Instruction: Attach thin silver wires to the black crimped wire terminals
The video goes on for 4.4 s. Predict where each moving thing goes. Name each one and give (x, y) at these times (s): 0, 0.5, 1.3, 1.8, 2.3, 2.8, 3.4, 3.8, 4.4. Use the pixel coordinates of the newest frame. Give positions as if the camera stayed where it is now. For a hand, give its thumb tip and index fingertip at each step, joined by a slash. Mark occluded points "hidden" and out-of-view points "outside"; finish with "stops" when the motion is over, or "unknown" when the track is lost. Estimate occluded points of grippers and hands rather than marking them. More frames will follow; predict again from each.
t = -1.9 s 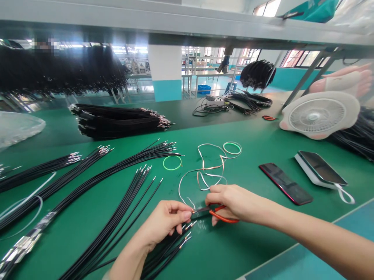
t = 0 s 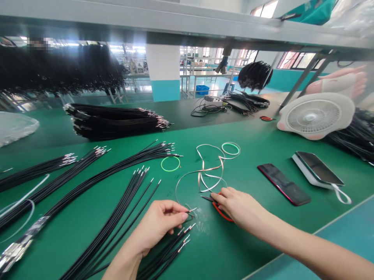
red-handled scissors: (220, 208) (230, 199) stops
black wire with crimped terminal: (186, 213) (180, 214) (183, 213) (187, 230) (188, 217) stops
left hand: (188, 214)/(189, 214) (188, 214)/(184, 206) (185, 207)/(177, 202) (190, 223)/(191, 227) (182, 197)/(183, 201) (189, 199)/(188, 199) (181, 200)/(186, 197) (183, 196)/(183, 198) (180, 193)/(181, 196)
right hand: (223, 200)/(215, 198) (186, 204)/(196, 213) (189, 207)/(189, 212) (190, 203)/(189, 208) (189, 190)/(180, 186) (184, 195)/(177, 189) (186, 196)/(182, 188) (185, 197)/(178, 193) (182, 198)/(183, 200)

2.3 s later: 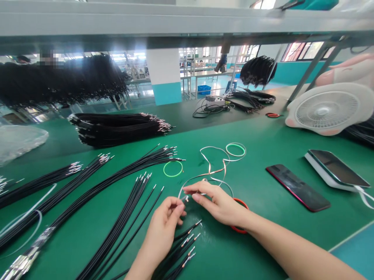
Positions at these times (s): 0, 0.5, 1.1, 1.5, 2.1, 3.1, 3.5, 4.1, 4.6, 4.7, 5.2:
black wire with crimped terminal: (158, 197) (158, 197) (158, 197) (158, 197) (158, 197) (158, 198) (172, 207) (176, 207) (176, 206) (177, 208) (179, 209)
left hand: (186, 204)/(187, 208) (193, 206)/(192, 206) (185, 207)/(190, 204) (186, 203)/(187, 204) (183, 199)/(185, 202) (157, 199)/(156, 200) (169, 209)/(172, 214) (175, 210)/(178, 211) (178, 208)/(178, 203) stops
right hand: (193, 196)/(183, 192) (188, 202)/(181, 196) (190, 203)/(185, 194) (189, 204)/(181, 199) (185, 206)/(187, 207) (187, 201)/(189, 204) (178, 209)/(178, 212) (183, 198)/(181, 202) (184, 199)/(185, 205) (181, 205)/(184, 210) (181, 203)/(185, 210)

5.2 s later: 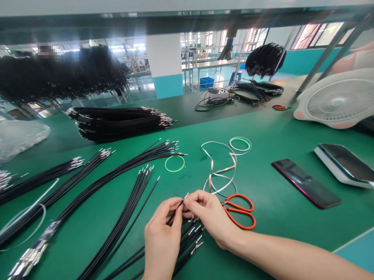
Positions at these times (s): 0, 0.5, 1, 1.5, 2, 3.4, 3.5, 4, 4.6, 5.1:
black wire with crimped terminal: (181, 204) (181, 203) (181, 203) (179, 203) (178, 200) (176, 202) (178, 202) (179, 201) (187, 218) (189, 218)
left hand: (181, 205)/(182, 199) (180, 205)/(183, 200) (181, 206)/(186, 200) (180, 204)/(183, 198) (180, 200)/(179, 196) (180, 198)/(179, 201) (181, 200)/(179, 201) (179, 202)/(180, 200) (181, 217)/(191, 219) (184, 220)/(193, 219)
right hand: (183, 198)/(187, 205) (183, 197)/(188, 204) (183, 198)/(188, 204) (181, 199)/(183, 202) (182, 198)/(184, 202) (181, 199)/(183, 205) (184, 197)/(182, 201) (198, 190)/(188, 189) (188, 204)/(195, 216) (188, 205)/(198, 216)

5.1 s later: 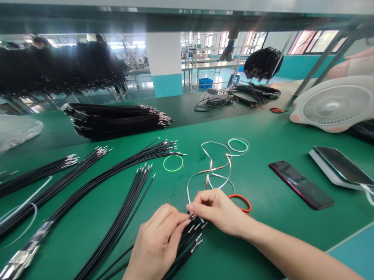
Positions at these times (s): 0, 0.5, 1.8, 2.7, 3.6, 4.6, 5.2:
left hand: (182, 220)/(191, 220) (183, 220)/(190, 224) (189, 211)/(186, 229) (193, 211)/(188, 225) (192, 208)/(187, 227) (190, 214)/(192, 215) (190, 215)/(192, 215)
right hand: (186, 205)/(196, 216) (187, 204)/(195, 216) (188, 208)/(193, 212) (186, 202)/(196, 212) (190, 211)/(194, 213) (192, 189)/(191, 185) (190, 192)/(192, 203)

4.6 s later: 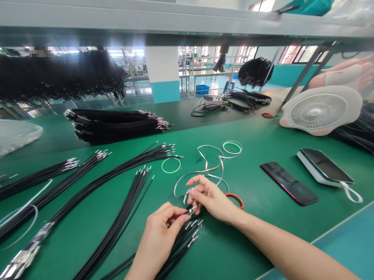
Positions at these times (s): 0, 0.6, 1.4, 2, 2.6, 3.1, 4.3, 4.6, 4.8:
black wire with crimped terminal: (188, 212) (189, 213) (188, 216) (186, 217) (186, 217) (184, 214) (187, 210) (178, 219) (178, 219)
left hand: (187, 214)/(189, 215) (187, 215)/(189, 216) (189, 211)/(188, 215) (190, 212)/(187, 219) (190, 214)/(183, 231) (187, 212)/(186, 229) (185, 206)/(183, 219) (179, 200)/(178, 203) (175, 196)/(176, 206)
right hand: (189, 189)/(188, 186) (187, 192)/(189, 203) (186, 199)/(184, 191) (186, 199)/(191, 207) (188, 218)/(188, 214) (193, 215)/(187, 218) (192, 209)/(184, 198) (184, 216)/(178, 195) (183, 215)/(177, 196)

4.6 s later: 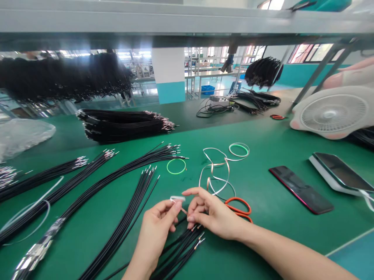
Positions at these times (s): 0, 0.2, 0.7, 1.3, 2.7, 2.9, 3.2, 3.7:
left hand: (184, 201)/(183, 204) (180, 197)/(181, 206) (175, 197)/(178, 196) (182, 204)/(186, 206) (139, 274)/(138, 247) (85, 264)/(86, 237) unknown
right hand: (189, 217)/(183, 196) (188, 217)/(182, 197) (186, 210)/(181, 192) (186, 207)/(180, 200) (195, 176)/(196, 179) (195, 176)/(196, 180) (196, 179)/(197, 184) (194, 182)/(195, 187)

